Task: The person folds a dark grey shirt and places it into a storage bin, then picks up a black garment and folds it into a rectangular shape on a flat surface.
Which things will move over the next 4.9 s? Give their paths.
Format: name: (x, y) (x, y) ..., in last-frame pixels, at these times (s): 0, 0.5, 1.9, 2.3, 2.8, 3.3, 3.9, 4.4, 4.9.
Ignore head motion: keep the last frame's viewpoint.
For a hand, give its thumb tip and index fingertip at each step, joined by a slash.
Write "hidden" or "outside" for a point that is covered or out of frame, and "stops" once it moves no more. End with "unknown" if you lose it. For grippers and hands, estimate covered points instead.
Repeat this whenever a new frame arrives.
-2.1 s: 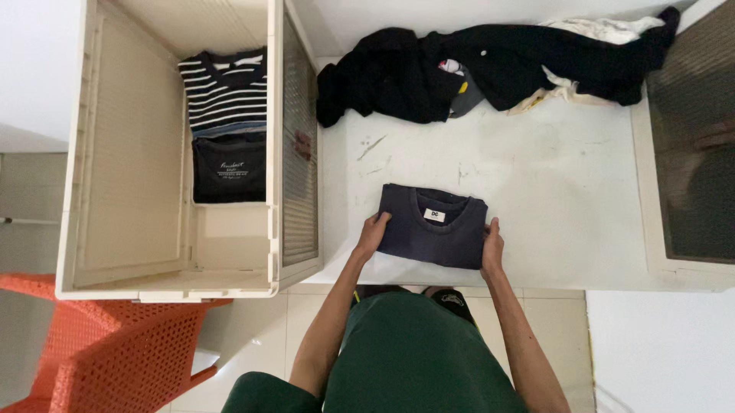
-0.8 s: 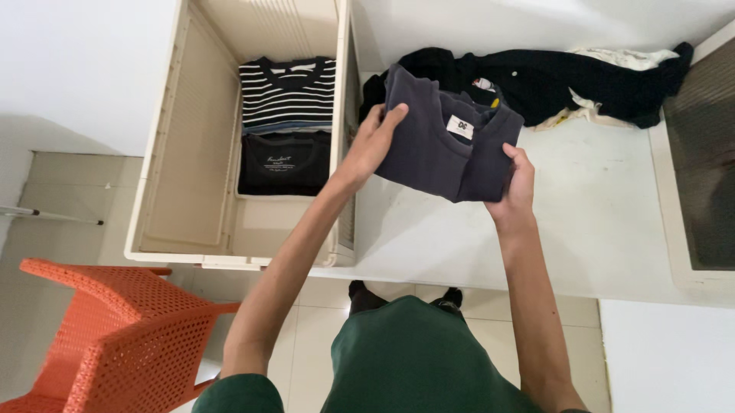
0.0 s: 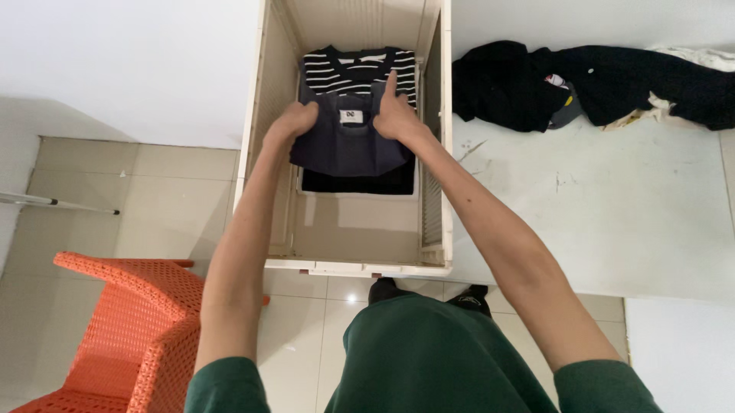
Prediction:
folded dark grey shirt: (350, 138) (358, 150) (377, 157) stops
black T-shirt: (500, 87) (500, 87) (500, 87) (500, 87) (500, 87) (500, 87) (524, 102) (534, 202) (563, 231)
left hand: (311, 107)/(303, 112) (322, 133)/(306, 117) (372, 93)/(368, 86) (518, 105)/(512, 78) (583, 132)/(574, 118) (540, 154)/(537, 130) (557, 157)/(552, 153) (596, 268)/(592, 257) (597, 286)/(594, 273)
right hand: (381, 120)/(400, 73) (384, 145)/(406, 92) (398, 99)/(389, 88) (548, 87)/(527, 85) (620, 147)/(604, 141) (601, 203)/(602, 186) (600, 204)/(610, 183) (591, 228)/(587, 227) (623, 252)/(622, 255)

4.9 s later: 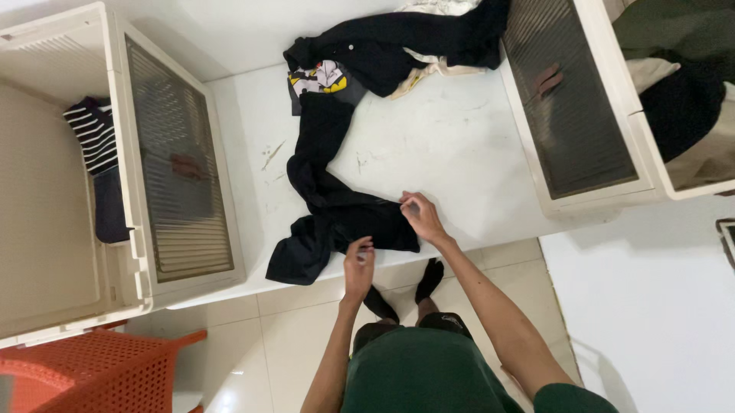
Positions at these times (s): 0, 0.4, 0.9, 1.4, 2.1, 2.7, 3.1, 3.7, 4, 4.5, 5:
black T-shirt: (339, 206) (391, 196) (420, 187) (431, 190) (459, 191) (459, 188) (445, 179) (433, 201) (434, 192) (439, 173) (433, 159)
left hand: (372, 250)/(369, 238) (386, 220)/(366, 218) (422, 218)/(409, 217) (411, 225)/(408, 235) (430, 233)/(424, 219) (472, 226)/(448, 200) (443, 216)/(433, 207) (425, 200)/(425, 205) (437, 234)/(420, 200) (356, 181)/(358, 183) (354, 155)/(346, 164)
right hand: (402, 207)/(405, 209) (471, 210)/(473, 208) (505, 196)/(507, 181) (477, 167)/(480, 167) (504, 220)/(504, 187) (498, 171)/(494, 161) (508, 152)/(486, 156) (459, 221)/(459, 182) (487, 159)/(483, 154) (536, 118)/(542, 124) (525, 98)/(513, 101)

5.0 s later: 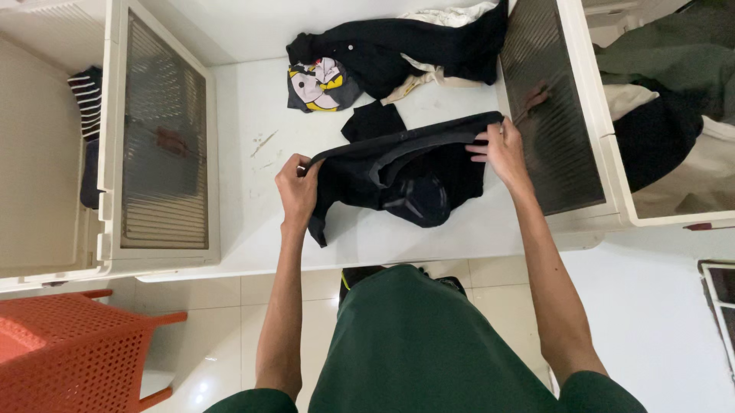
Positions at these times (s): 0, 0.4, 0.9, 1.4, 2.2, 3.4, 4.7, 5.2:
black T-shirt: (400, 170) (399, 132) (424, 187) (432, 186) (404, 194) (389, 197) (369, 127) (368, 142)
left hand: (320, 158)/(312, 167) (302, 160)/(301, 161) (425, 238)/(428, 236) (409, 212)/(402, 207) (299, 223)/(314, 214) (284, 214)/(293, 204) (293, 190)/(287, 185) (294, 214)/(298, 209)
right hand: (492, 119)/(483, 121) (503, 89)/(495, 86) (458, 210)/(449, 209) (461, 219)/(469, 213) (505, 176)/(498, 170) (501, 176)/(488, 173) (475, 125)/(466, 120) (483, 174)/(491, 165)

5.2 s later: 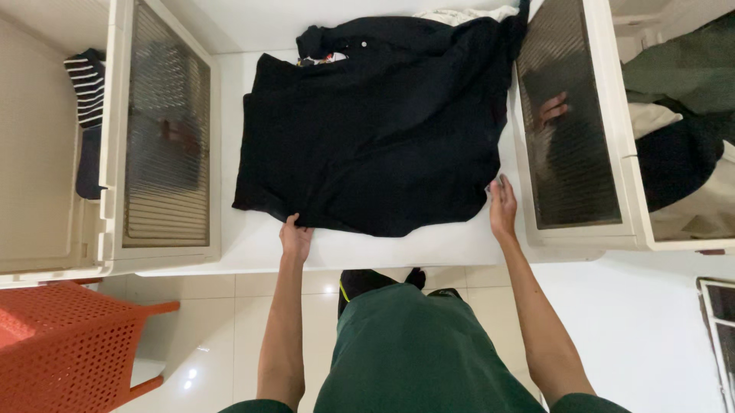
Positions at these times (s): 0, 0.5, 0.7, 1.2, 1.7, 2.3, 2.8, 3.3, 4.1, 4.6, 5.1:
black T-shirt: (377, 143) (379, 154) (378, 157) (381, 163) (380, 166) (380, 178) (367, 190) (372, 189) (372, 193) stops
left hand: (296, 213)/(300, 208) (300, 236)/(310, 227) (311, 249)/(311, 239) (302, 239)/(278, 248) (290, 251)/(276, 224) (274, 267)/(268, 264) (252, 277)/(242, 267) (253, 282)/(241, 270) (293, 274)/(271, 253) (291, 264)/(265, 242) (293, 259)/(264, 237)
right hand: (493, 183)/(501, 174) (496, 181)/(500, 190) (509, 201)/(491, 194) (490, 208)/(484, 200) (502, 220)/(503, 222) (493, 256)/(508, 251) (509, 275)/(499, 273) (496, 290)/(487, 282) (500, 281)/(504, 283) (467, 264)/(480, 244) (474, 262)/(485, 244)

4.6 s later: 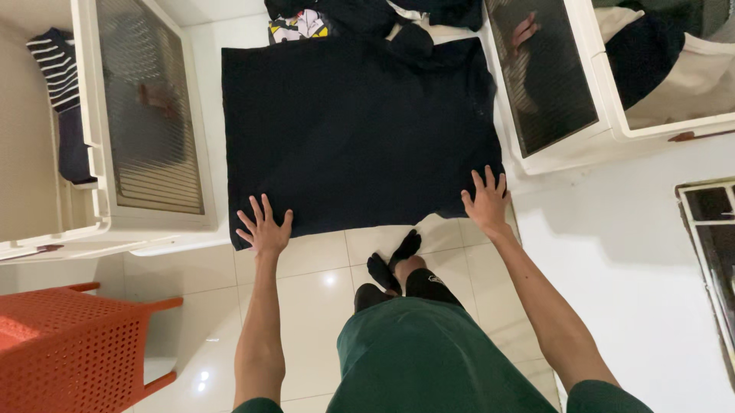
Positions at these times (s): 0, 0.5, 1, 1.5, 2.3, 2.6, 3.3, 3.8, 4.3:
black T-shirt: (362, 135) (359, 134) (357, 133) (360, 133) (363, 128) (358, 132) (358, 120) stops
left hand: (291, 213)/(262, 195) (292, 209)/(261, 190) (294, 209)/(260, 188) (294, 207)/(260, 189) (293, 192)/(266, 171) (291, 180)/(262, 163) (294, 166)/(268, 142) (315, 153)/(285, 133) (317, 151)/(282, 135)
right hand: (464, 194)/(474, 173) (470, 190)/(480, 171) (485, 149)/(487, 151) (496, 138)/(496, 122) (472, 149)/(492, 137) (465, 126)/(483, 109) (455, 101)/(470, 87) (454, 75)/(461, 68) (396, 37)/(399, 20)

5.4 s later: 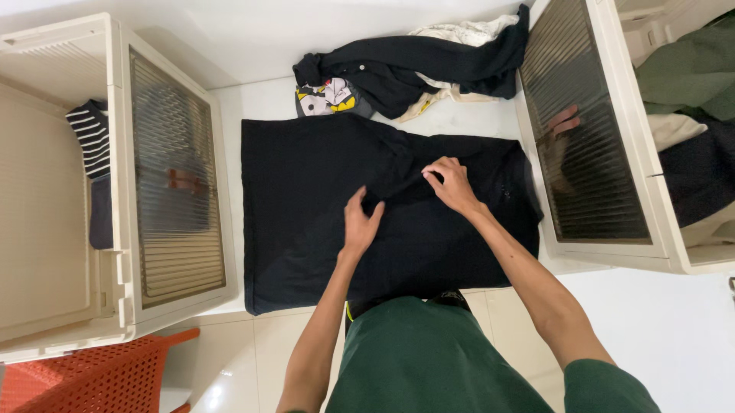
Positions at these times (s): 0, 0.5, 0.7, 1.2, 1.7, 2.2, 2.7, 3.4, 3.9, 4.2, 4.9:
black T-shirt: (385, 212) (386, 212) (385, 211) (388, 201) (394, 201) (384, 197) (375, 194) (389, 209) (382, 215) (385, 215) (387, 223)
left hand: (380, 206)/(362, 188) (412, 167)/(406, 160) (413, 164)/(420, 153) (329, 142)/(330, 128) (279, 154)/(271, 132) (268, 157)/(249, 141) (292, 160)/(275, 141) (392, 232)/(375, 207) (311, 261)/(291, 244) (328, 264)/(307, 247) (306, 286)/(277, 270)
right hand: (426, 176)/(425, 174) (432, 192)/(442, 163) (424, 210)/(443, 163) (496, 118)/(487, 99) (484, 58)/(478, 58) (482, 38)/(485, 34) (476, 95)/(494, 61) (433, 204)/(439, 182) (485, 229)/(500, 205) (473, 243)/(483, 217) (413, 279)/(426, 253)

